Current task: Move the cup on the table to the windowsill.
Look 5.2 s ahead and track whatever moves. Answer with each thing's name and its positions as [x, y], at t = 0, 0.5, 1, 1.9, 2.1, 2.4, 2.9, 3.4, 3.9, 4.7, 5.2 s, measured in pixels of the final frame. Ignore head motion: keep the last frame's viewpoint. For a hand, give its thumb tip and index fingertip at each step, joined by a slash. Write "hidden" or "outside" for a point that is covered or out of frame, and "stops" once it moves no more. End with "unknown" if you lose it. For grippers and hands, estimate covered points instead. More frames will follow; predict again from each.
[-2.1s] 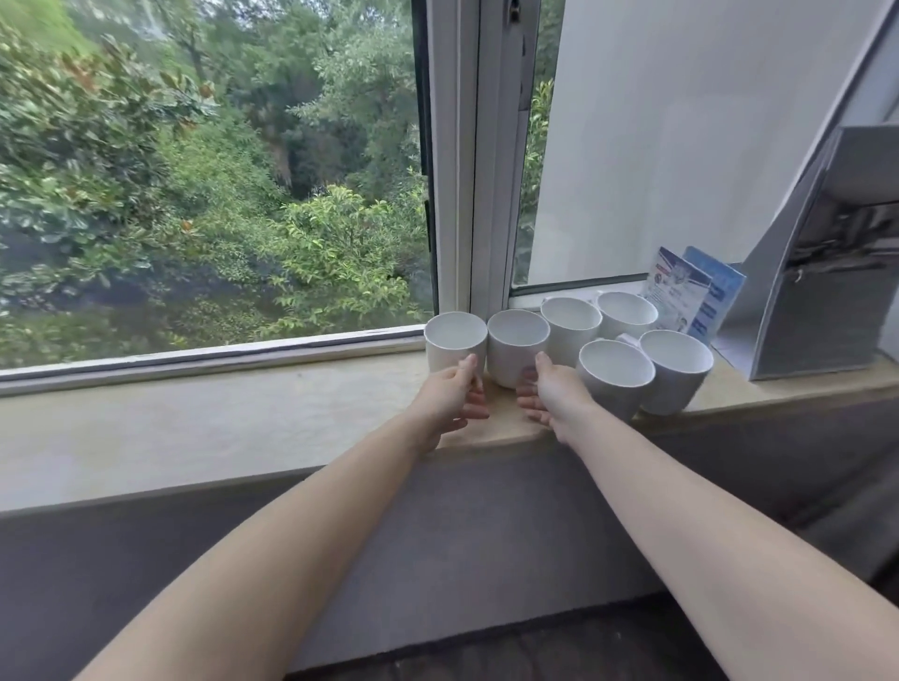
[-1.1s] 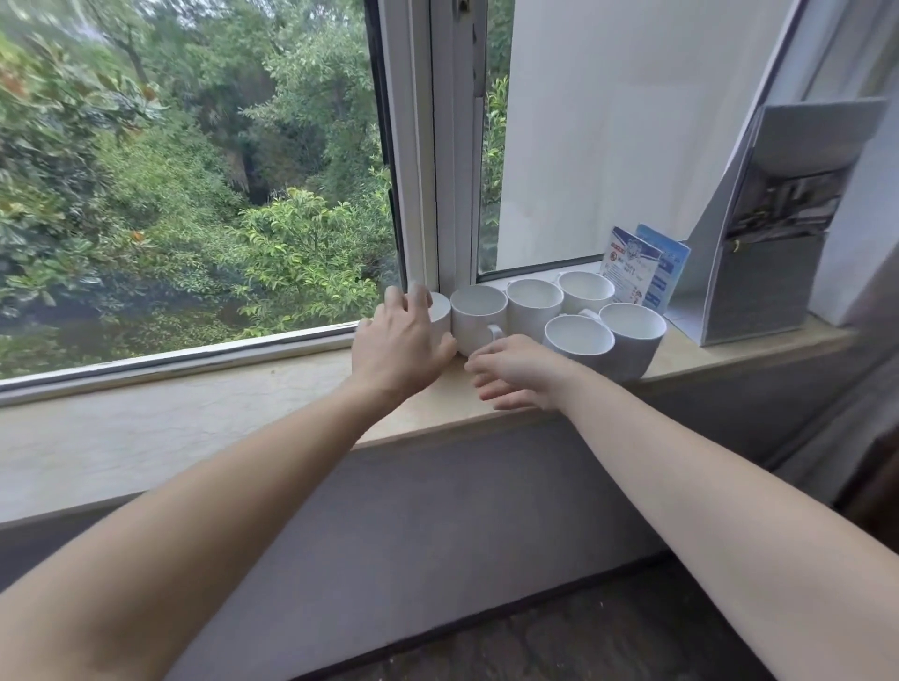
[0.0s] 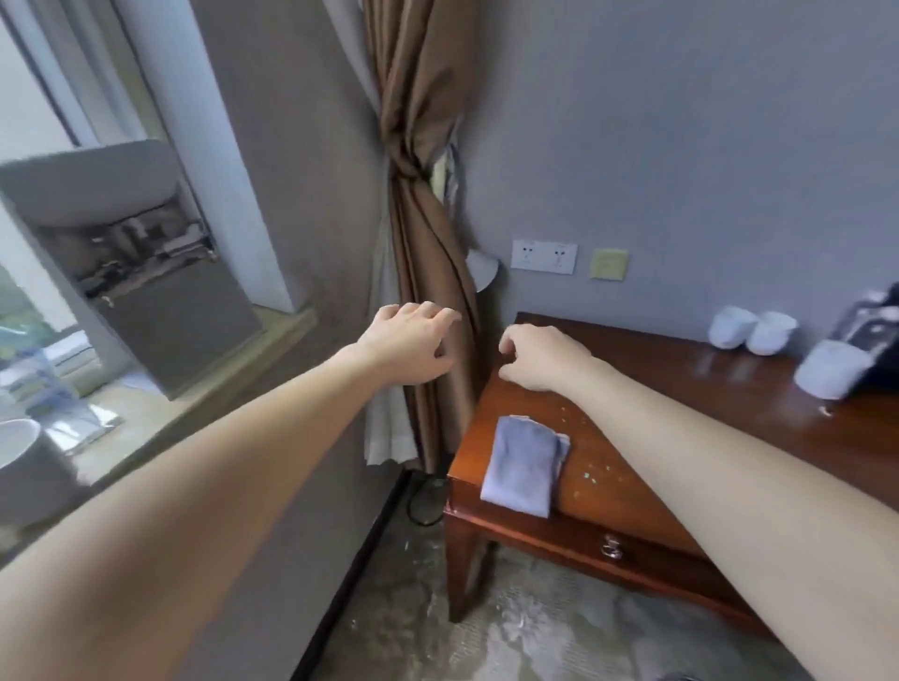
white mug: [730, 327] [730, 327] [730, 327] [730, 327] [730, 327] [731, 330] [725, 337] [690, 350] [584, 335] [263, 417] outside
white mug: [771, 333] [771, 333] [771, 333] [771, 333] [771, 333] [773, 331] [765, 358] [760, 361] [650, 336] [328, 386] [128, 504]
left hand: [451, 357]/[458, 312] [661, 373]/[671, 343] [700, 333]/[710, 318] [736, 339]/[717, 331] [742, 335]/[734, 344] [738, 330]/[732, 344] [730, 342]/[733, 354] [689, 358]/[695, 370] [588, 342]/[592, 358] [255, 439]/[282, 466] outside
right hand: [503, 368]/[500, 349] [726, 407]/[726, 393] [785, 379]/[789, 376] [770, 347]/[793, 341] [763, 343]/[766, 343] [766, 337]/[772, 342] [764, 365]/[749, 371] [749, 369]/[739, 378] [657, 332]/[655, 351] [340, 382]/[359, 409] [137, 492]/[184, 515]

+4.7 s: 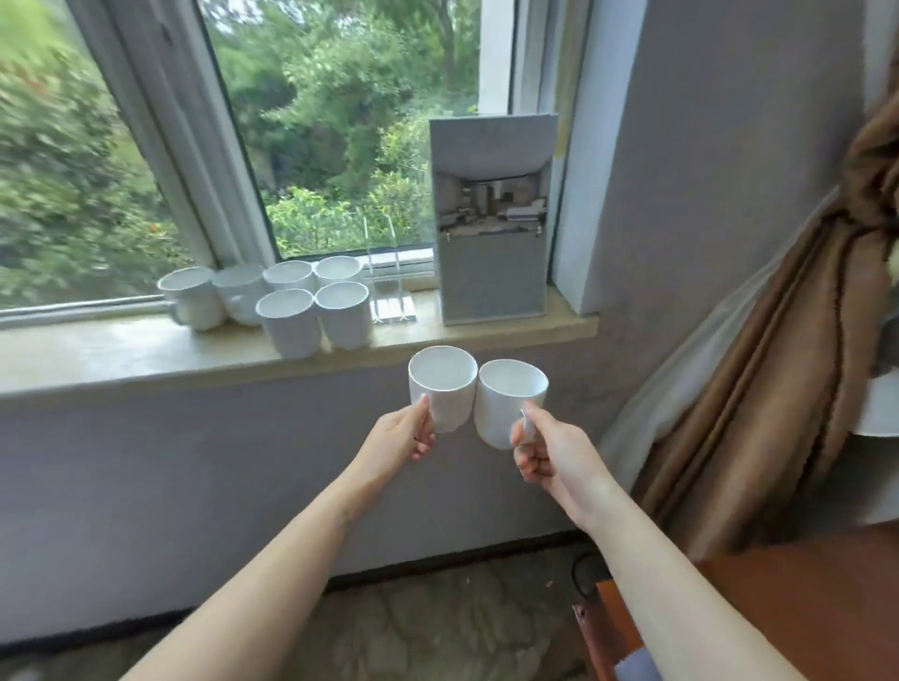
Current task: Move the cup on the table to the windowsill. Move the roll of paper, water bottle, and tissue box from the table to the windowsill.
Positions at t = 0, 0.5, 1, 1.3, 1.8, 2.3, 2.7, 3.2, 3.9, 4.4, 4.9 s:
white mug: [442, 386] [230, 379] [134, 347] [140, 335] [142, 332] [148, 327] [149, 331] [149, 331] hidden hidden hidden
white mug: [510, 402] [325, 378] [200, 344] [202, 323] [204, 325] [204, 324] [205, 326] [205, 326] hidden hidden hidden
left hand: [427, 397]/[423, 433] [215, 392]/[222, 435] [120, 359]/[125, 394] [132, 347]/[133, 377] [147, 343]/[146, 370] [150, 336]/[157, 358] [152, 337]/[142, 354] [296, 379]/[305, 347] [818, 656]/[877, 607] outside outside
right hand: [524, 406]/[514, 444] [338, 375]/[342, 411] [220, 346]/[218, 380] [213, 332]/[197, 362] [217, 332]/[200, 360] [210, 334]/[207, 357] [240, 363]/[242, 367] [365, 384]/[366, 386] outside outside unknown

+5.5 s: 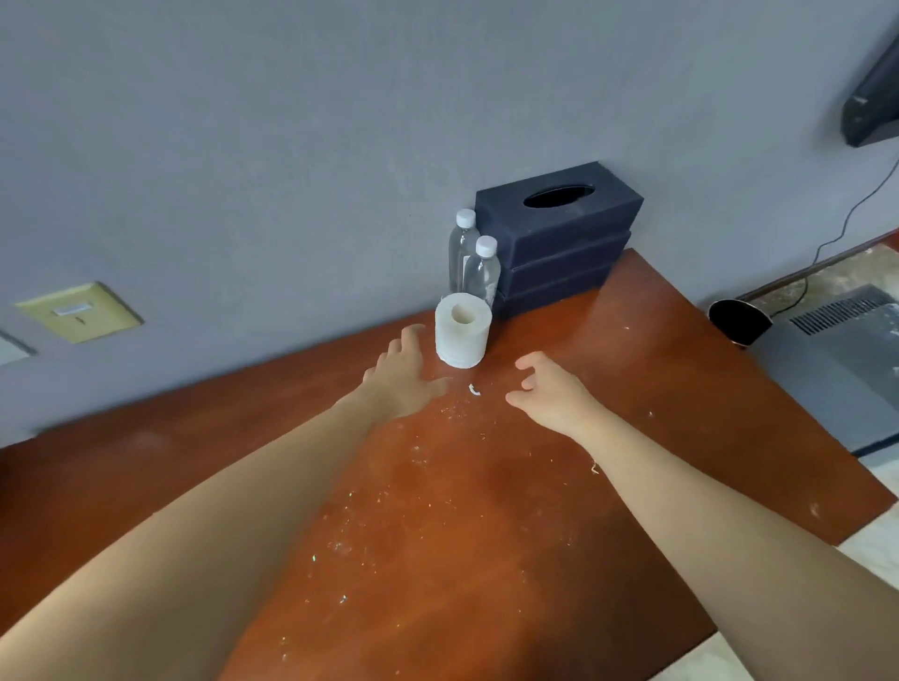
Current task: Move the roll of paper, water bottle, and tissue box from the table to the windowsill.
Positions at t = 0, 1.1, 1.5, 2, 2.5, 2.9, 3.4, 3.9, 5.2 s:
white toilet paper roll: [462, 330] [452, 325] [435, 315] [424, 307] [422, 305] [421, 306] [418, 315] [397, 325] outside
clear water bottle with white cap: [482, 277] [482, 277] [482, 277] [481, 283] [481, 293] stops
left hand: [454, 382]/[420, 328] [470, 340]/[435, 303] [452, 327]/[414, 291] [440, 316]/[402, 284] [444, 318]/[401, 289] [441, 321]/[400, 294] [430, 329]/[397, 297] [410, 325]/[373, 301] outside
right hand: [509, 392]/[517, 362] [474, 340]/[481, 328] [478, 325]/[494, 297] [468, 310]/[491, 297] [458, 313]/[485, 297] [459, 309]/[486, 291] [462, 324]/[490, 311] [424, 344]/[429, 330] outside/[119, 651]

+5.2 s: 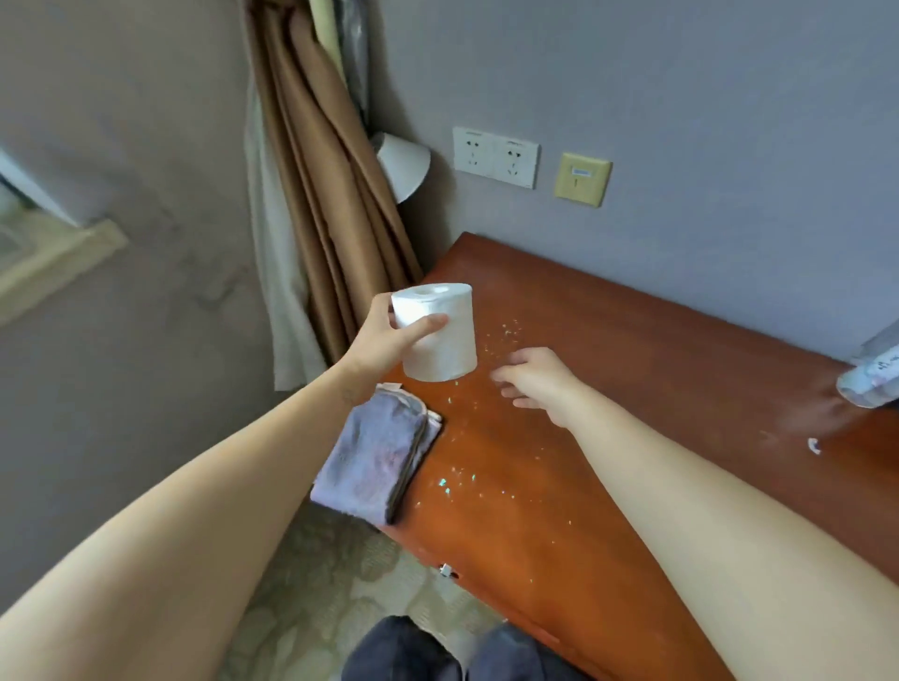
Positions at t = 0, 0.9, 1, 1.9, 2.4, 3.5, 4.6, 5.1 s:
white toilet paper roll: [435, 331] [218, 466] [193, 460] outside hidden hidden hidden hidden
folded purple-grey cloth: [377, 454] [335, 446] [313, 436] outside outside outside outside outside
left hand: [454, 312]/[430, 302] [226, 445]/[207, 436] [203, 437]/[180, 435] outside unknown
right hand: [491, 377]/[504, 362] [347, 436]/[363, 427] [322, 425]/[333, 412] outside outside outside outside outside

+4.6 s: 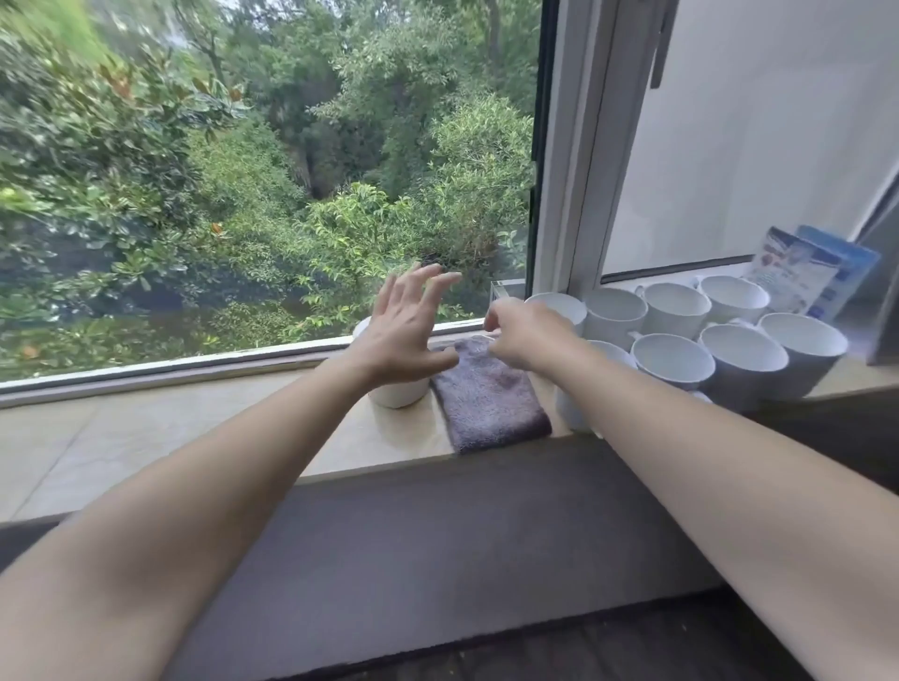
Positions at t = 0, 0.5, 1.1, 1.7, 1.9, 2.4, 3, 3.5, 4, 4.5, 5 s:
left hand: [455, 354]/[458, 277] [750, 318]/[767, 258] outside unknown
right hand: [500, 338]/[490, 327] [816, 322]/[805, 306] outside unknown

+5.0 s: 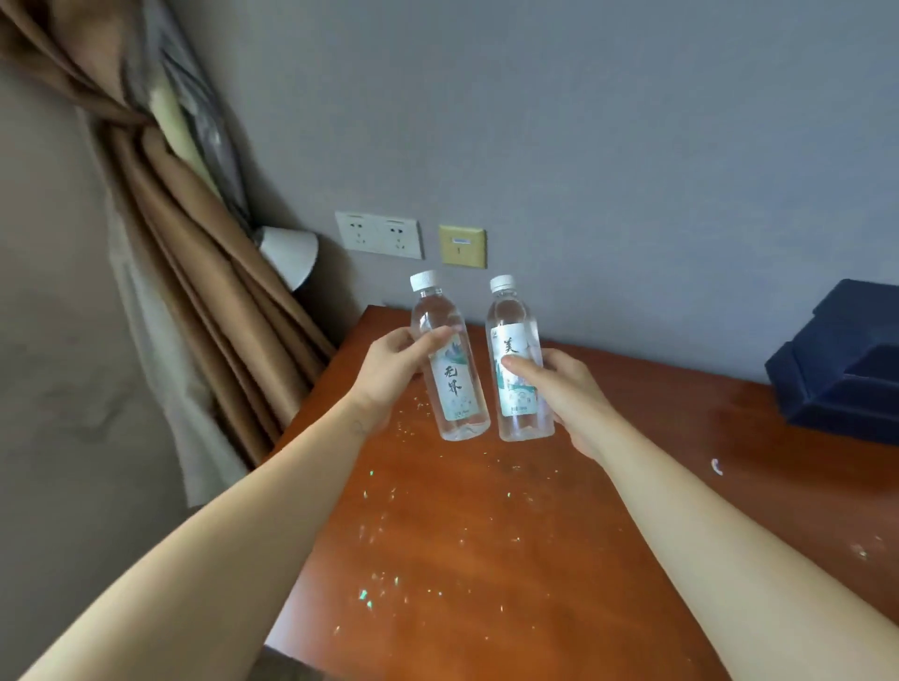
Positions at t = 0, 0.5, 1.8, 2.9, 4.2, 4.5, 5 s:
clear water bottle with white cap: [515, 362] [27, 595] hidden hidden hidden hidden hidden
clear water bottle with white cap: [449, 359] outside hidden hidden hidden hidden hidden
left hand: [453, 333]/[444, 345] outside unknown
right hand: [505, 359]/[510, 355] [2, 595]/[40, 565] unknown

